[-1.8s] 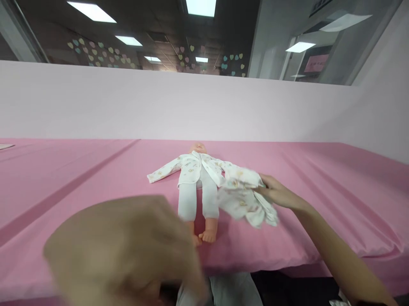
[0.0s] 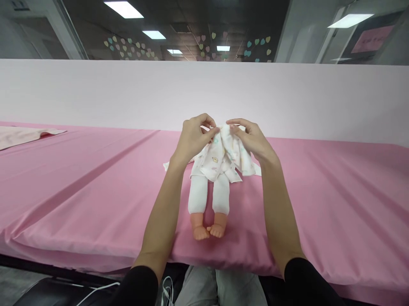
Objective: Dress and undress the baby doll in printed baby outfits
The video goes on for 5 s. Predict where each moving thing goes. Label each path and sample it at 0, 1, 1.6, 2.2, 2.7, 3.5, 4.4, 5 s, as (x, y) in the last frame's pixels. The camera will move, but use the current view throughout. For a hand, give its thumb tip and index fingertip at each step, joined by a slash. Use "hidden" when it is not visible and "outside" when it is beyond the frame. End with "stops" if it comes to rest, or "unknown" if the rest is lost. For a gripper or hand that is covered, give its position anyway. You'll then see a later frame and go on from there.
white printed baby pants: (227, 151) (226, 159) (231, 156) (252, 139) (238, 157) (233, 171) (253, 168) (249, 166)
left hand: (220, 129)/(217, 129) (221, 120)/(217, 109) (231, 131)/(233, 109) (209, 103)/(212, 110) (214, 118)/(215, 116) (239, 127)/(225, 139) (245, 136)/(229, 145) (235, 144)/(226, 146)
right hand: (229, 129)/(224, 125) (223, 140)/(223, 123) (224, 139)/(225, 119) (289, 105)/(286, 100) (262, 119)/(260, 117) (229, 133)/(229, 133) (271, 120)/(274, 128) (267, 127)/(262, 129)

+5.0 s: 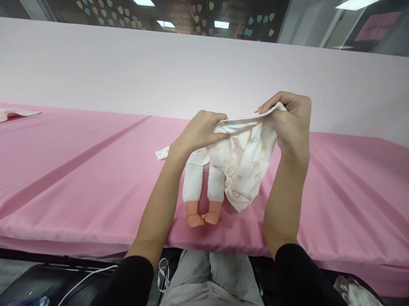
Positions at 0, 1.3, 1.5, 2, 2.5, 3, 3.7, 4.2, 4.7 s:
white printed baby pants: (246, 155) (233, 160) (234, 153) (228, 145) (230, 152) (230, 150) (235, 150) (228, 147) (241, 145)
left hand: (233, 131)/(223, 133) (227, 104)/(227, 114) (232, 120)/(226, 124) (210, 100)/(218, 104) (227, 128)/(224, 122) (227, 130)/(229, 121) (230, 128)/(228, 126) (218, 107)/(224, 113) (214, 134)/(211, 132)
right hand: (267, 113)/(263, 115) (223, 128)/(231, 134) (232, 114)/(233, 117) unknown

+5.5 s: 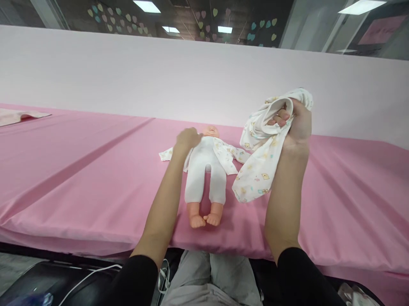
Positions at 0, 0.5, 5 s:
white printed baby pants: (265, 143) (271, 140) (203, 187)
white printed baby jacket: (214, 151) (206, 148) (211, 152)
left hand: (202, 136)/(198, 138) (251, 162)/(256, 159) (190, 164)/(187, 163)
right hand: (286, 101)/(291, 110) (295, 95)/(289, 107) (194, 182)/(184, 168)

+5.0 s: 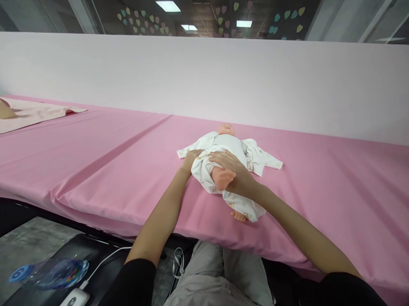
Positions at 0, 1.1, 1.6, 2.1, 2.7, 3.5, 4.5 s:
white printed baby pants: (220, 183) (228, 187) (231, 189) stops
left hand: (207, 160)/(204, 159) (234, 158)/(231, 160) (235, 179)/(237, 175) (234, 164)/(235, 165) (233, 179)/(233, 173) (239, 176)/(238, 173) (234, 181)/(239, 171)
right hand: (215, 177)/(207, 163) (233, 178)/(233, 160) (238, 168)/(236, 170) (237, 174)/(235, 174) (236, 170)/(236, 170) (240, 167)/(236, 166) (239, 173)/(234, 165)

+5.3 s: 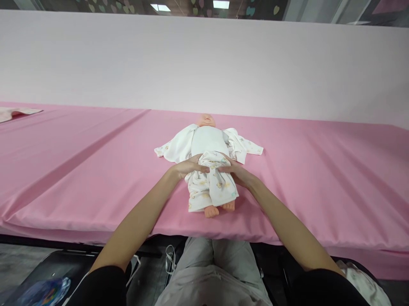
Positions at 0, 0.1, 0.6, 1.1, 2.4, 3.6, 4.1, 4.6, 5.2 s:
right hand: (219, 173)/(212, 155) (215, 174)/(211, 156) (218, 172)/(213, 154) (228, 172)/(215, 153) (218, 168)/(215, 153) (219, 170)/(216, 154) (215, 166)/(212, 152) (221, 175)/(215, 154) (227, 175)/(215, 154)

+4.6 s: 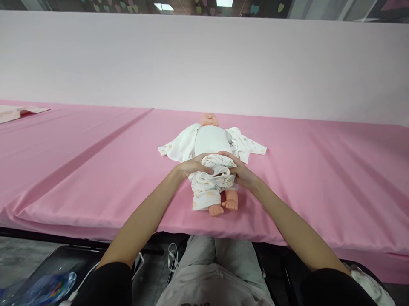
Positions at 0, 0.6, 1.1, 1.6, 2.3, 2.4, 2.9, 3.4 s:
left hand: (215, 173)/(223, 159) (216, 168)/(225, 157) (214, 171)/(223, 155) (208, 166)/(222, 152) (212, 172)/(224, 151) (213, 172)/(223, 152) (213, 172)/(222, 153) (215, 180)/(227, 165)
right hand: (225, 174)/(219, 153) (230, 174)/(219, 153) (223, 177)/(217, 151) (225, 177)/(220, 151) (241, 155)/(242, 162) (230, 173)/(239, 182) (228, 183)/(227, 179) (239, 152)/(241, 157)

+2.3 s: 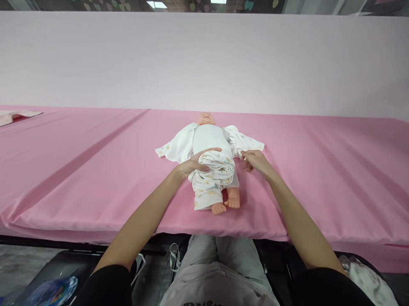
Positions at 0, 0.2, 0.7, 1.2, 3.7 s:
left hand: (211, 172)/(222, 150) (211, 171)/(221, 150) (211, 171)/(220, 152) (214, 179)/(225, 164) (220, 168)/(224, 167)
right hand: (239, 153)/(240, 160) (229, 171)/(238, 181) (227, 181)/(226, 178) (237, 151)/(239, 155) unknown

